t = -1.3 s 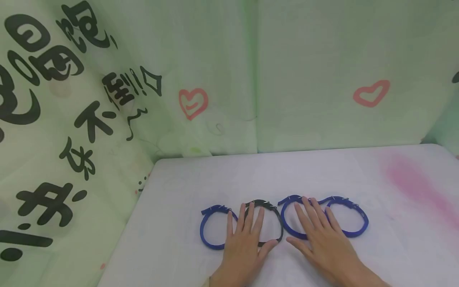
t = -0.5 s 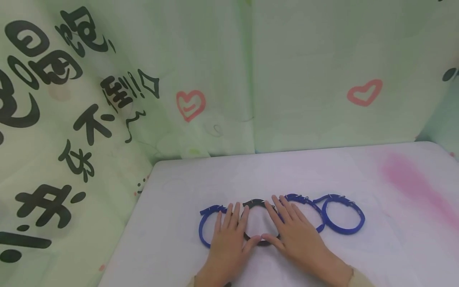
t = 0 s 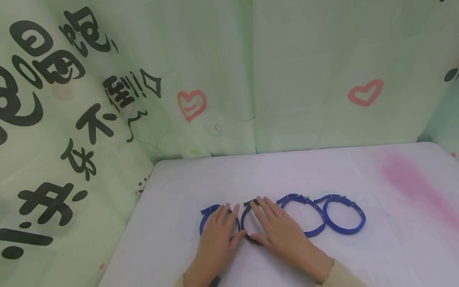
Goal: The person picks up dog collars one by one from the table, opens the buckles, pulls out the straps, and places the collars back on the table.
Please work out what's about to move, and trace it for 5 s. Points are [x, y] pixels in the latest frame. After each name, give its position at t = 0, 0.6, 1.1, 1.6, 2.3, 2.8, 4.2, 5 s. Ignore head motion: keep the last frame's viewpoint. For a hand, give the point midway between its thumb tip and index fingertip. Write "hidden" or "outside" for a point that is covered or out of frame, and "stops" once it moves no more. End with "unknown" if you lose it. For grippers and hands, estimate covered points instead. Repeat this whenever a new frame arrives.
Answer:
blue dog collar: [219, 226] [219, 226] [219, 226] [221, 227] [221, 227] [223, 228] [259, 225] [271, 229]
left hand: [248, 216] [231, 211] [221, 206] [218, 206] [217, 209] [217, 208] [247, 205] [261, 207]
right hand: [257, 216] [246, 215] [238, 215] [236, 212] [239, 212] [240, 211] [273, 207] [273, 206]

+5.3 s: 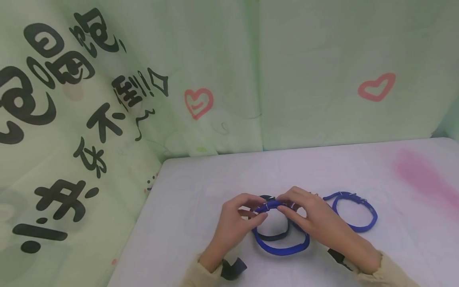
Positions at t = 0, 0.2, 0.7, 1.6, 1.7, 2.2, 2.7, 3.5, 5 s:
right hand: [282, 205] [281, 206] [283, 207] [282, 208] [282, 208] [284, 203] [285, 200] [284, 202] [290, 194]

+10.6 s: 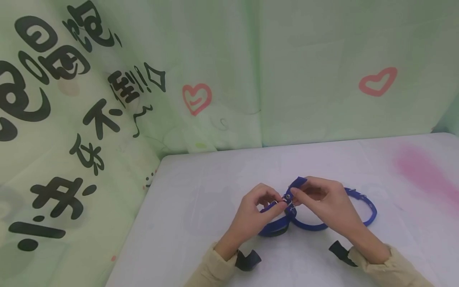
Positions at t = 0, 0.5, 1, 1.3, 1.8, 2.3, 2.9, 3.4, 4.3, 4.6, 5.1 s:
left hand: [289, 200] [289, 204] [287, 202] [284, 199] [276, 191] [273, 192] [272, 194] [267, 192] [267, 190] [264, 189] [256, 185]
right hand: [296, 191] [296, 193] [294, 193] [291, 192] [288, 195] [289, 197] [290, 198] [294, 197] [289, 197] [290, 197] [297, 193]

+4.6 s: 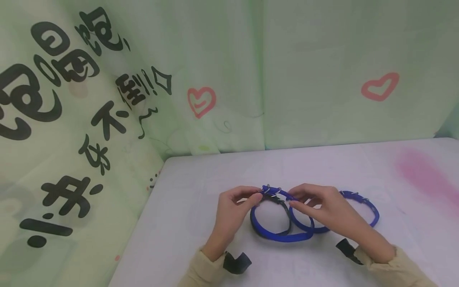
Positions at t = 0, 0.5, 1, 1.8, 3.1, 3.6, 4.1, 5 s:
blue dog collar: [281, 217] [279, 212] [278, 212] [279, 209] [285, 206] [288, 203] [290, 198] [291, 179]
left hand: [266, 191] [259, 187] [253, 182] [244, 180] [237, 181] [237, 179] [233, 177] [231, 167]
right hand: [293, 199] [299, 196] [302, 193] [318, 183] [337, 173] [340, 170] [352, 162] [355, 150]

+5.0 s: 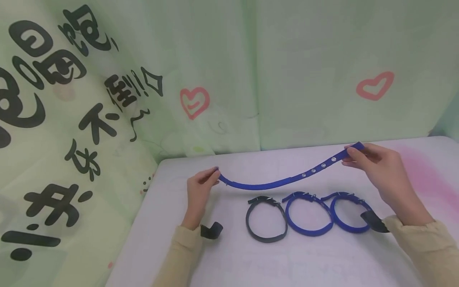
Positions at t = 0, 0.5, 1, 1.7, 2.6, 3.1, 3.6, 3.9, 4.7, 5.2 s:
blue dog collar: [287, 181] [286, 174] [284, 169] stops
left hand: [226, 169] [224, 162] [226, 157] [228, 160] [229, 161] [229, 162] [229, 161] [226, 161] [227, 164] [237, 175]
right hand: [350, 151] [350, 148] [348, 146] [344, 148] [351, 155] [348, 157] [346, 157] [348, 153] [333, 157] [313, 170]

